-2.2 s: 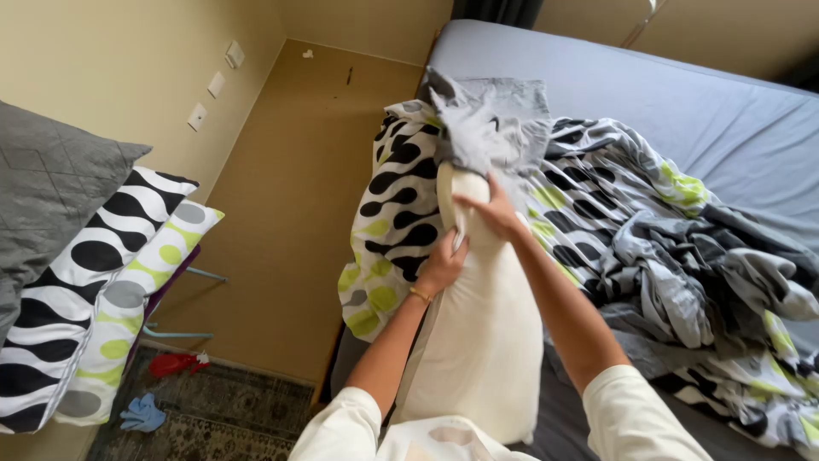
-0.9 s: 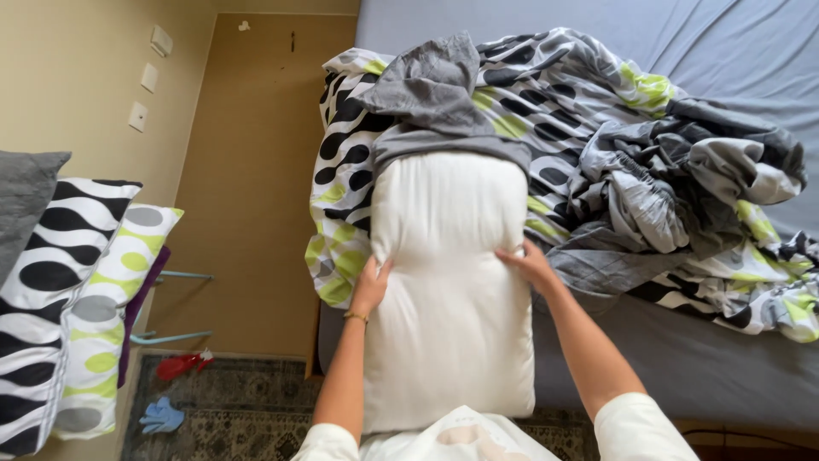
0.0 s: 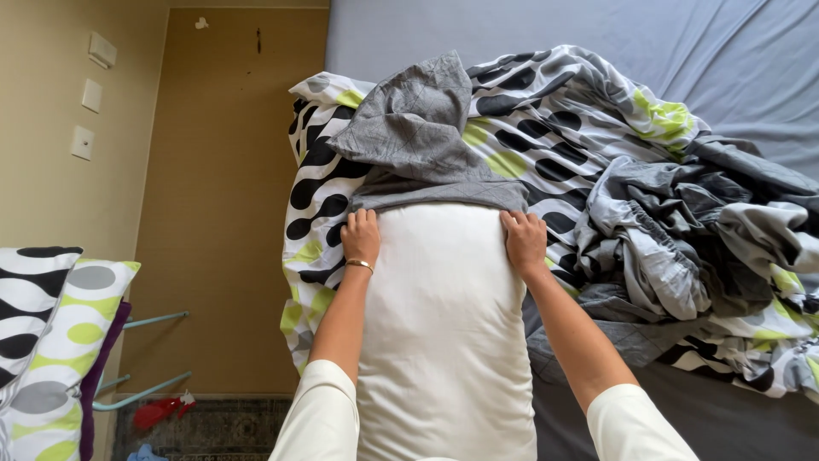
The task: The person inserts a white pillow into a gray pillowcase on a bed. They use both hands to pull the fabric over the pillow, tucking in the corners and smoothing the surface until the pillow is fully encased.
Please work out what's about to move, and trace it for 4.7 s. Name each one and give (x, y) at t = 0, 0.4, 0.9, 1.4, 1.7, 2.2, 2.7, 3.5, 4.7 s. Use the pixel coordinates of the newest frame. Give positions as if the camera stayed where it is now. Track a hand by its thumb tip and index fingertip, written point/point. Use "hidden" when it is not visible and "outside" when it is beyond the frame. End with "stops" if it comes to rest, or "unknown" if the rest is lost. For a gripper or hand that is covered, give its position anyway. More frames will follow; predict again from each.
white pillow: (445, 320) (440, 313) (446, 317) (446, 331) (439, 332) (442, 334) (436, 334) (439, 333) (435, 343)
gray pillowcase: (429, 147) (417, 141) (427, 141) (428, 161) (427, 162) (439, 163) (425, 166) (441, 174) (406, 182)
left hand: (371, 217)/(370, 222) (376, 206)/(375, 207) (404, 209)/(403, 203) (419, 232)/(420, 232) (385, 225)/(384, 227) (384, 234)/(387, 232) (460, 242)/(468, 245) (461, 254)/(463, 256) (348, 270)/(344, 260)
right hand: (505, 219)/(500, 214) (509, 208)/(511, 205) (520, 210)/(519, 207) (518, 220)/(518, 212) (515, 249)/(507, 246) (509, 261)/(503, 256) (505, 249)/(507, 247) (526, 281)/(520, 275) (398, 253)/(390, 242)

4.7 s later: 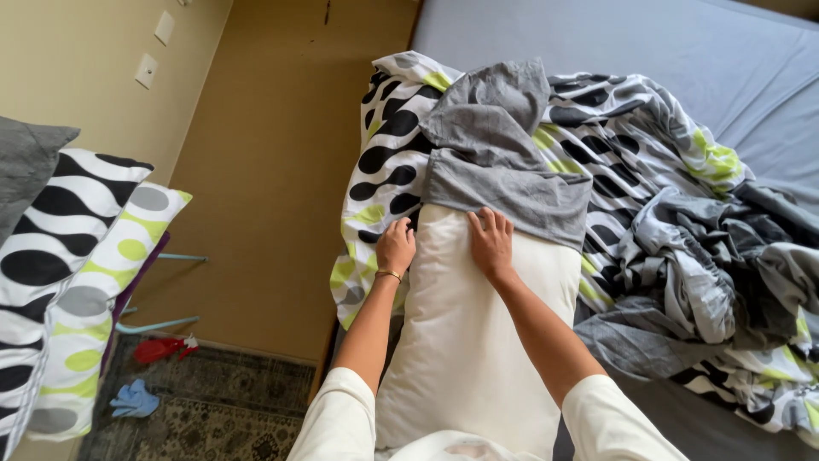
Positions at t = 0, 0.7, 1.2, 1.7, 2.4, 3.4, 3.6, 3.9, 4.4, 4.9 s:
white pillow: (484, 318) (483, 311) (483, 319) (480, 310) (486, 305) (487, 307) (488, 303) (489, 293) (488, 289) (481, 294)
gray pillowcase: (499, 160) (496, 159) (500, 163) (498, 168) (512, 162) (507, 160) (499, 162) (500, 157) (496, 153) (519, 160)
left hand: (411, 232)/(410, 221) (416, 238)/(422, 240) (416, 246)/(419, 247) (407, 237)/(413, 240) (520, 239)/(524, 237) (462, 223)/(436, 200) (491, 214)/(477, 184) (493, 215)/(473, 189) (490, 212)/(469, 189) (485, 214)/(466, 187)
right hand: (471, 225)/(467, 213) (473, 219)/(475, 223) (514, 242)/(509, 233) (542, 260)/(535, 255) (568, 261)/(564, 249) (575, 237)/(574, 236) (544, 201)/(545, 200) (493, 155)/(492, 153) (512, 122)/(496, 116) (575, 214)/(576, 207)

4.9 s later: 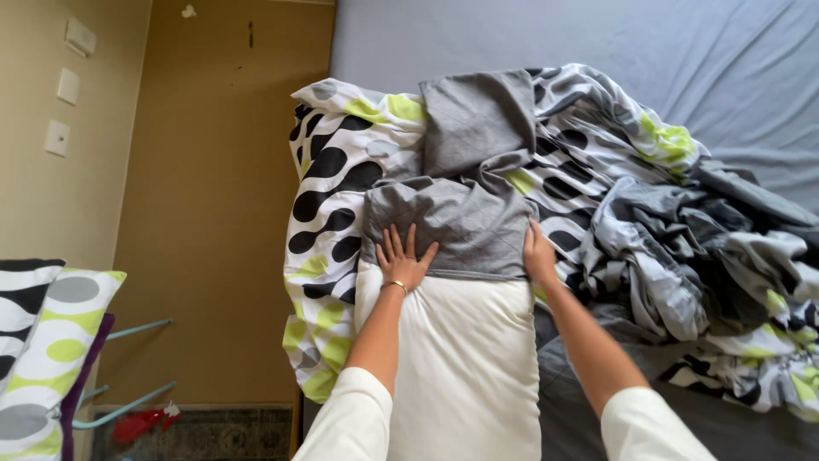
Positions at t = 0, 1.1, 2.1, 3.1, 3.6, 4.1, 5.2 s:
white pillow: (452, 333) (450, 349) (458, 355) (448, 354) (474, 399) (471, 412) (437, 377)
gray pillowcase: (458, 186) (473, 197) (466, 200) (454, 210) (490, 235) (491, 239) (453, 210)
left hand: (437, 250)/(412, 225) (467, 283)/(476, 278) (379, 268)/(380, 255) (380, 323)/(380, 331) (463, 337)/(465, 348) (487, 362)/(487, 369) (391, 271)/(398, 272)
right hand: (528, 229)/(529, 219) (525, 270)/(522, 265) (479, 290)/(479, 284) (463, 339)/(468, 333) (505, 363)/(517, 321) (497, 364)/(501, 329) (457, 269)/(454, 267)

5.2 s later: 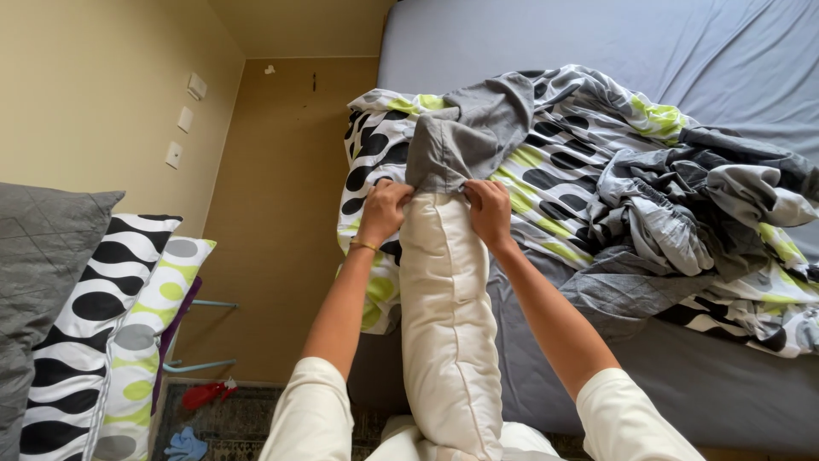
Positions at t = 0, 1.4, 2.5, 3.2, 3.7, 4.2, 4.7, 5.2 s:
white pillow: (448, 288) (468, 324) (476, 283) (486, 283) (480, 282) (492, 283) (489, 280) (480, 284)
gray pillowcase: (461, 134) (471, 177) (471, 154) (483, 160) (475, 158) (487, 163) (484, 154) (481, 162)
left hand: (409, 194)/(415, 196) (442, 235)/(453, 235) (490, 210)/(505, 211) (522, 214)/(528, 217) (524, 219)/(530, 221) (542, 228)/(545, 229) (461, 206)/(464, 183) (427, 211)/(437, 209)
right hand: (465, 188)/(462, 184) (474, 242)/(475, 216) (530, 159)/(550, 160) (557, 175)/(570, 181) (550, 177)/(553, 177) (545, 208)/(553, 199) (544, 191)/(554, 190) (535, 226)/(542, 219)

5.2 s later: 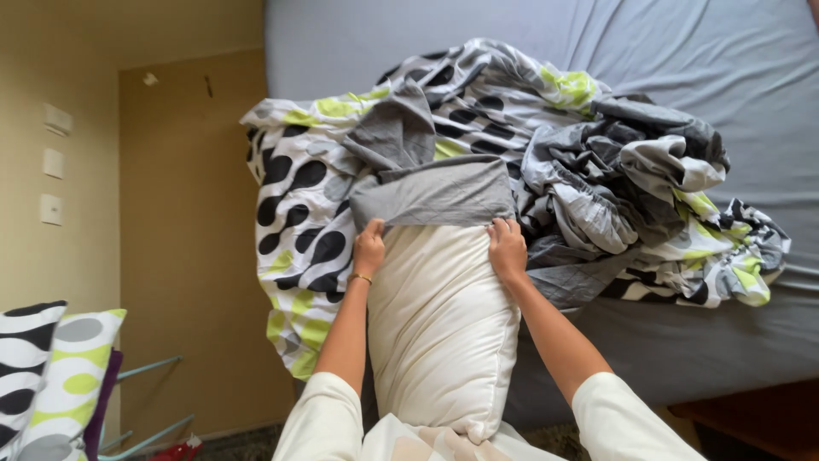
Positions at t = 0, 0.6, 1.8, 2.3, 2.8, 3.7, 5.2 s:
white pillow: (443, 297) (436, 318) (440, 341) (440, 341) (440, 347) (438, 340) (423, 345)
gray pillowcase: (422, 173) (388, 199) (407, 214) (409, 223) (418, 230) (407, 229) (385, 201)
left hand: (376, 232)/(386, 229) (380, 260)/(383, 258) (361, 283)/(376, 277) (356, 293)/(375, 285) (356, 287)/(366, 284) (358, 299)/(355, 297) (395, 269)/(394, 263)
right hand: (487, 229)/(493, 220) (464, 241)/(468, 229) (473, 278)/(467, 271) (484, 275)/(478, 280) (478, 308)/(480, 307) (478, 288)/(477, 282) (423, 245)/(429, 235)

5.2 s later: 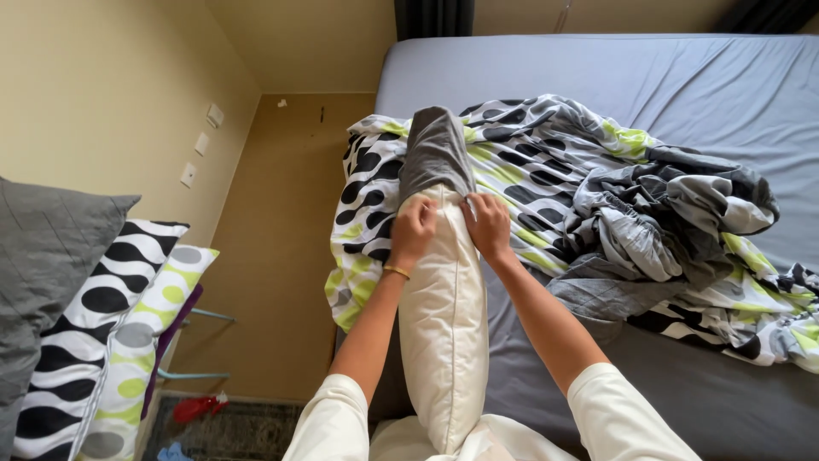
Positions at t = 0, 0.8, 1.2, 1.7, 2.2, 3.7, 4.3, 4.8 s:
white pillow: (443, 288) (438, 285) (429, 294) (429, 293) (444, 279) (460, 281) stops
gray pillowcase: (435, 154) (434, 156) (438, 175) (436, 178) (434, 149) (460, 177) (466, 189) (451, 190)
left hand: (433, 208)/(433, 206) (409, 198)/(423, 196) (405, 222)/(424, 220) (410, 230)/(408, 227) (413, 226)/(408, 218) (404, 237)/(418, 233) (401, 240)/(413, 238) (405, 275)/(407, 275)
right hand: (459, 203)/(466, 195) (467, 201)/(461, 195) (455, 230)/(448, 230) (455, 242)/(447, 235) (466, 200)/(460, 205) (507, 240)/(495, 235) (496, 264)/(491, 265) (518, 256)/(530, 250)

